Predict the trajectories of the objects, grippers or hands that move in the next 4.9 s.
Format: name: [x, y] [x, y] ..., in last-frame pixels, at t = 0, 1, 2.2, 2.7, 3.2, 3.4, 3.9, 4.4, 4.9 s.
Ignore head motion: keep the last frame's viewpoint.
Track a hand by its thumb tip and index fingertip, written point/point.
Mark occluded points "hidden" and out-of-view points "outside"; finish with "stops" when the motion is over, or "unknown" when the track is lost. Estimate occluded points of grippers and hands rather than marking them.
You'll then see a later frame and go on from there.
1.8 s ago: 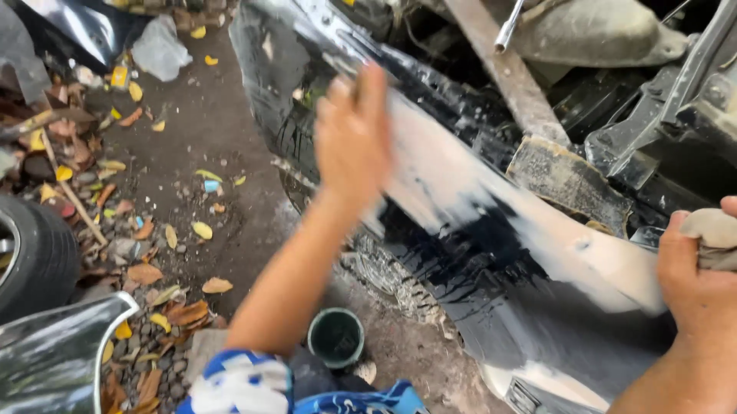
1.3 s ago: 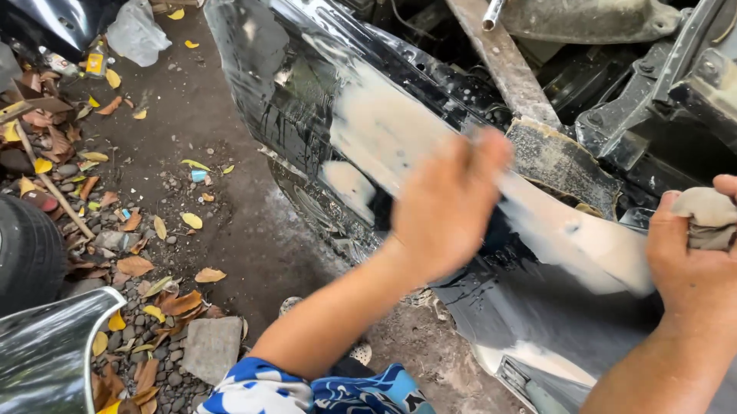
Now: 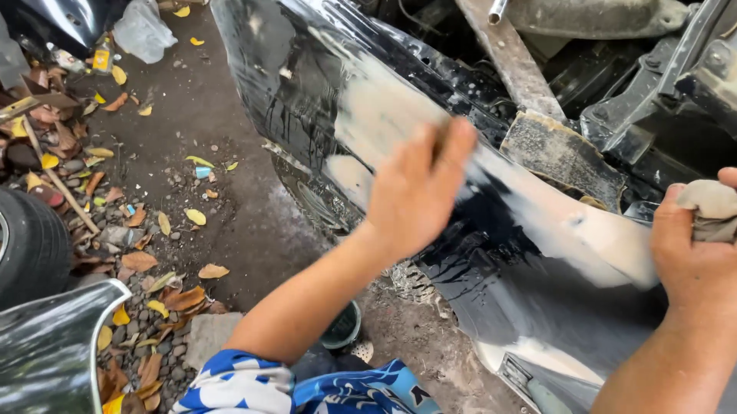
wooden sanding block wrapped in dark sandpaper: [438, 144] [450, 193] [220, 72] [170, 90] outside [269, 50] [217, 117] [209, 156] [287, 346]
crumpled beige rag: [711, 209] [688, 213] [535, 224] [508, 222] [483, 220] [476, 227] [379, 189] [248, 135] [309, 315]
left hand: [460, 138]/[450, 129] [484, 204]/[533, 180] [224, 66]/[187, 19] [174, 66]/[174, 54] [216, 6]/outside [250, 66]/[301, 31] [195, 126]/[234, 108] [190, 167]/[232, 160] [274, 342]/[307, 330]
right hand: [678, 217]/[704, 201] [667, 224]/[697, 209] [518, 205]/[531, 197] [274, 41]/[265, 27] [507, 207]/[513, 204] [476, 214]/[499, 219] [386, 168]/[476, 194] [217, 143]/[274, 145] [255, 330]/[274, 363]

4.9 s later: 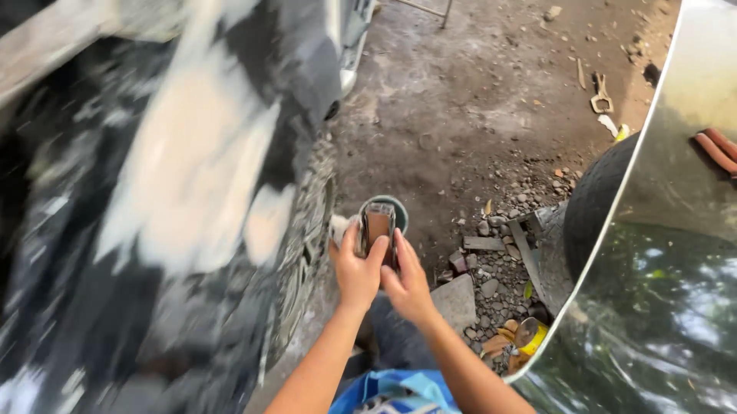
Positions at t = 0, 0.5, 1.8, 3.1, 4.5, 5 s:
wooden sanding block wrapped in dark sandpaper: [379, 230] [431, 214] [404, 182] [354, 192] outside outside
crumpled beige rag: [342, 229] [404, 198] [392, 180] [93, 17] outside outside
left hand: [383, 240]/[356, 222] [410, 188]/[393, 181] [395, 175]/[391, 159] [87, 81]/[61, 12] outside outside
right hand: [386, 269]/[398, 232] [427, 211]/[432, 204] [402, 189]/[397, 181] [352, 170]/[345, 176] [35, 80]/outside [46, 196]/outside

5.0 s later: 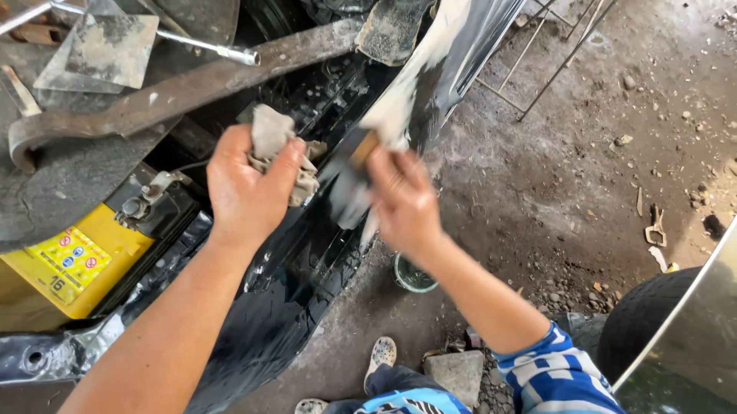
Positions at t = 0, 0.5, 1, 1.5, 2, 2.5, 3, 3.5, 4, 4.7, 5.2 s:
wooden sanding block wrapped in dark sandpaper: [359, 155] [347, 166] [402, 106] [384, 113] [361, 139] [342, 192] [412, 109] [440, 96] [412, 108] [443, 34] [433, 63]
crumpled beige rag: [282, 149] [259, 145] [256, 152] [243, 153] [265, 157] [276, 150] [284, 154] [287, 154] [279, 160] [267, 160] [276, 154]
left hand: [298, 146]/[286, 139] [270, 127]/[263, 130] [257, 130]/[252, 132] [244, 133]/[243, 137] [269, 133]/[262, 126] [281, 129]/[276, 124] [285, 132]/[280, 124] [289, 135]/[281, 127] [279, 138]/[274, 134] [272, 141]/[266, 136] [286, 137]/[281, 131]
right hand: [390, 175]/[390, 135] [351, 194]/[355, 156] [395, 100]/[412, 58] [383, 95]/[408, 59] [357, 169]/[376, 116] [348, 217]/[370, 166] [408, 134]/[433, 89] [426, 108]/[449, 61] [425, 133]/[435, 85] [455, 55]/[437, 11] [433, 82]/[443, 32]

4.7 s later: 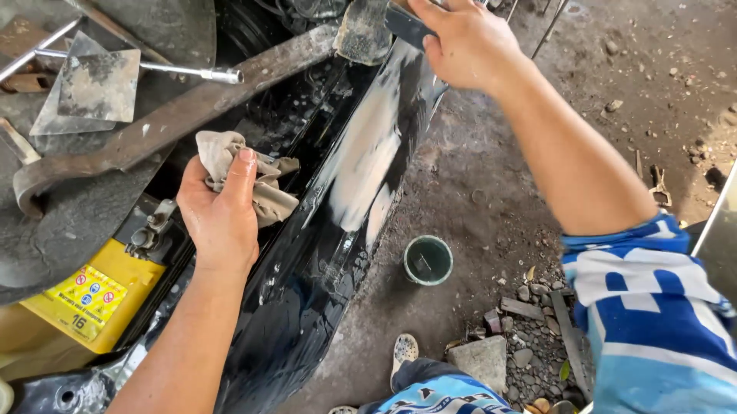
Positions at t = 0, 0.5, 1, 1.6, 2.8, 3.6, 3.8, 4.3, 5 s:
wooden sanding block wrapped in dark sandpaper: [409, 25] [404, 56] [391, 66] [439, 33] [429, 25] [432, 25] [377, 94] [347, 151] [458, 210]
crumpled beige rag: [244, 175] [252, 169] [274, 159] [288, 154] [287, 158] [287, 161] [289, 167] [242, 150] [358, 106]
left hand: [247, 156]/[241, 151] [260, 150]/[255, 144] [290, 150]/[278, 141] [310, 149]/[296, 136] [308, 152]/[295, 138] [308, 163]/[295, 149] [309, 162]/[298, 149] [249, 131]/[238, 118] [372, 186]/[370, 186]
right hand: [424, 45]/[400, 2] [407, 75]/[411, 23] [403, 86]/[410, 38] [427, 44]/outside [421, 25]/outside [433, 48]/[444, 2] [390, 131]/[385, 84] [360, 189]/[358, 143] [459, 201]/[462, 170]

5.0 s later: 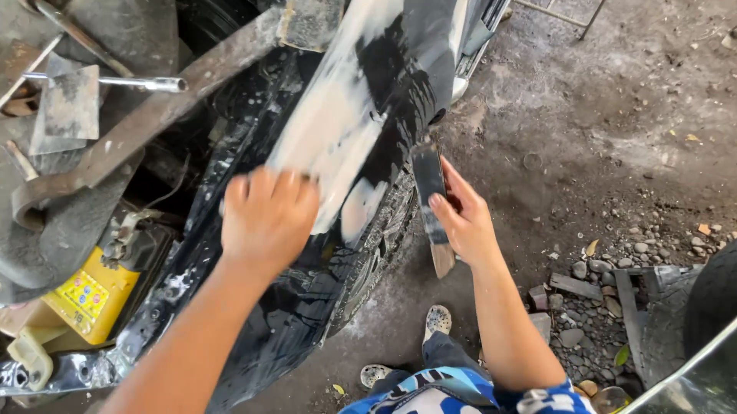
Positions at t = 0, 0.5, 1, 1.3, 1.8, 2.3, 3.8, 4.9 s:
wooden sanding block wrapped in dark sandpaper: [433, 209] [408, 197] [315, 163] [274, 209] [299, 156] [349, 116] [407, 251] [309, 120]
crumpled beige rag: [280, 111] [360, 68] [204, 203] [210, 186] [207, 194] [205, 160] [234, 167] [198, 168]
left hand: [303, 199]/[298, 200] [357, 94]/[353, 58] [211, 198]/[207, 187] [212, 187]/[212, 183] [207, 187]/[207, 180] [213, 171]/[199, 146] [350, 194]/[349, 120] [208, 194]/[171, 137]
right hand: [432, 199]/[440, 160] [412, 176]/[429, 142] [314, 135]/[350, 96] [282, 186]/[315, 145] [296, 134]/[339, 89] [348, 92]/[387, 55] [423, 225]/[418, 205] [303, 102]/[339, 69]

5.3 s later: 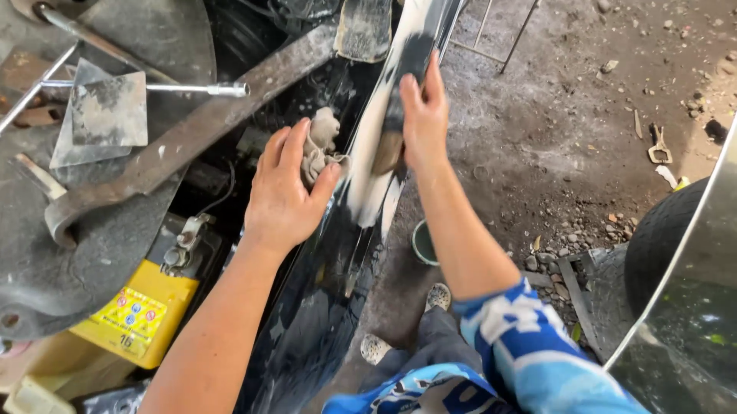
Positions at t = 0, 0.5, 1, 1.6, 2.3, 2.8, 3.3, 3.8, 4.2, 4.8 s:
wooden sanding block wrapped in dark sandpaper: [401, 106] [378, 166] [383, 178] [401, 131] [399, 155] [412, 134] [404, 150] [379, 195] [394, 154] [386, 193]
crumpled beige rag: [321, 149] [320, 145] [325, 145] [329, 147] [327, 147] [328, 145] [332, 140] [329, 112] [385, 111] [399, 95]
left hand: [333, 171]/[301, 122] [330, 169]/[305, 121] [335, 166]/[308, 119] [338, 167]/[313, 122] [337, 168]/[311, 122] [337, 165]/[311, 120] [341, 162]/[315, 113] [341, 122]/[327, 96] [392, 131]/[395, 97] [400, 107]/[394, 84]
right hand: [402, 85]/[426, 56] [386, 141]/[412, 111] [393, 145]/[412, 119] [416, 104]/[424, 92] [411, 125]/[416, 105] [416, 117]/[421, 98] [416, 117]/[415, 99] [391, 165]/[410, 141] [401, 136]/[417, 118] [392, 167]/[407, 141]

